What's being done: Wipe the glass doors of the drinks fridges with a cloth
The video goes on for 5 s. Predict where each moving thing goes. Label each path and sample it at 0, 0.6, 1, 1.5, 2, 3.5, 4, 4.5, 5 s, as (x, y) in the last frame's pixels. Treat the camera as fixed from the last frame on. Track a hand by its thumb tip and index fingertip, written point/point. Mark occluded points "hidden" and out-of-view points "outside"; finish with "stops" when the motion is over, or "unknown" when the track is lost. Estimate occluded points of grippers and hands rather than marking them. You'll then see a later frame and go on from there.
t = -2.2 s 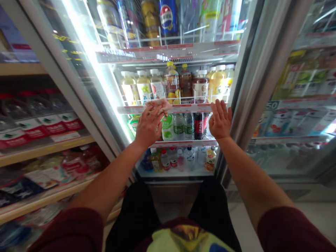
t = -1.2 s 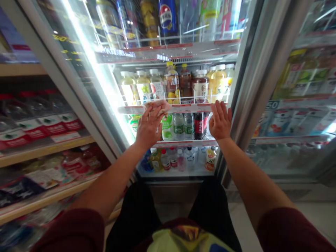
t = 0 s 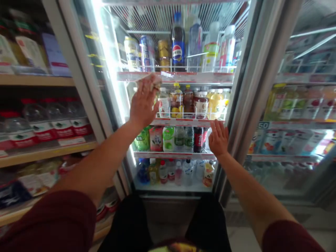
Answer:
pale patterned cleaning cloth: (151, 83) (173, 97) (162, 107) (199, 85) (210, 109) hidden hidden hidden (205, 44)
left hand: (161, 106)/(159, 91) (173, 118)/(182, 106) (157, 121)/(166, 114) (151, 115)/(151, 101) (151, 115)/(150, 101) (140, 49)/(132, 27) unknown
right hand: (211, 134)/(210, 123) (183, 105)/(175, 90) (171, 115)/(160, 106) (204, 96)/(199, 80) (213, 111)/(209, 102) unknown

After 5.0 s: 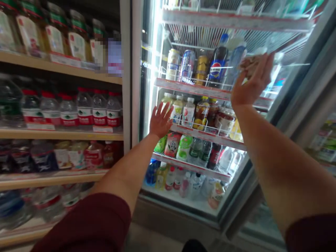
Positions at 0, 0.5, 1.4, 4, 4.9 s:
pale patterned cleaning cloth: (253, 67) (246, 71) (248, 121) outside (265, 159)
framed glass fridge door: (320, 140) (320, 140) (320, 140) outside hidden
right hand: (243, 74)/(264, 56) (237, 78)/(246, 60) (244, 126)/(235, 119) (310, 155)/outside (268, 163)/(267, 158)

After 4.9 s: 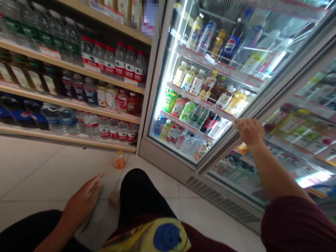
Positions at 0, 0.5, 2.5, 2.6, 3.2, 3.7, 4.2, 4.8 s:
pale patterned cleaning cloth: (238, 123) (220, 139) hidden (28, 148) outside (57, 60) (29, 72) outside
framed glass fridge door: (218, 67) (218, 67) hidden (77, 16) (40, 12) outside outside outside
right hand: (238, 124)/(241, 124) (222, 139)/(221, 140) unknown

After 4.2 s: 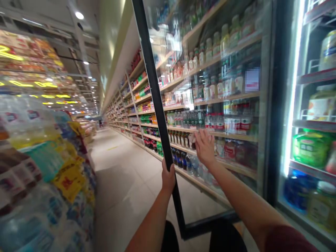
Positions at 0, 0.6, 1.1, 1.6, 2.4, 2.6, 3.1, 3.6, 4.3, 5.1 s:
pale patterned cleaning cloth: (200, 139) (192, 153) (197, 143) (196, 138) (193, 130) (196, 139) (196, 146) (196, 138) stops
framed glass fridge door: (213, 91) (210, 96) (209, 102) (214, 103) stops
left hand: (172, 163)/(166, 156) (174, 152)/(160, 144) (173, 151)/(161, 142) (205, 161)/(207, 147) (195, 135)/(200, 124) (198, 142)/(200, 129) (200, 146)/(204, 136) (198, 140)/(204, 133) (197, 139)/(202, 129) (197, 139)/(204, 131)
right hand: (196, 143)/(193, 133) (190, 158)/(181, 150) (197, 148)/(194, 137) unknown

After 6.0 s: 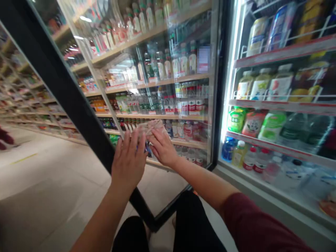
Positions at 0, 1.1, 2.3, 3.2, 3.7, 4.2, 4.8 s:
pale patterned cleaning cloth: (151, 131) (173, 121) (162, 137) (174, 121) (172, 116) (173, 111) (169, 109)
left hand: (148, 150)/(148, 132) (149, 148)/(142, 137) (152, 147)/(144, 137) (148, 133)/(141, 121) (150, 119)/(144, 105) stops
right hand: (151, 145)/(146, 136) (167, 129)/(164, 124) (160, 141)/(158, 131) (169, 129)/(168, 116) (170, 122)/(169, 110) (170, 119)/(164, 109) (170, 114)/(162, 104)

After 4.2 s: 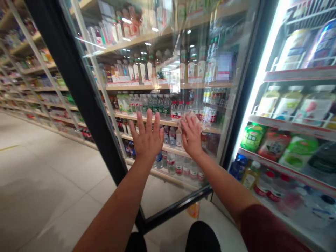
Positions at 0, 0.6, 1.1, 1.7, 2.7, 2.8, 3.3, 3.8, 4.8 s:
pale patterned cleaning cloth: (190, 123) (185, 121) (191, 90) (171, 97) (174, 105) (167, 81) (164, 93) (159, 99) (148, 111)
left hand: (162, 129)/(158, 112) (160, 128)/(156, 112) (161, 129)/(157, 113) (171, 109)/(174, 89) (183, 118)/(186, 103) (175, 105)/(173, 80) (177, 108)/(172, 81) unknown
right hand: (185, 133)/(180, 119) (184, 126)/(178, 113) (179, 97)/(177, 80) (197, 104)/(202, 89) (201, 108)/(202, 95) stops

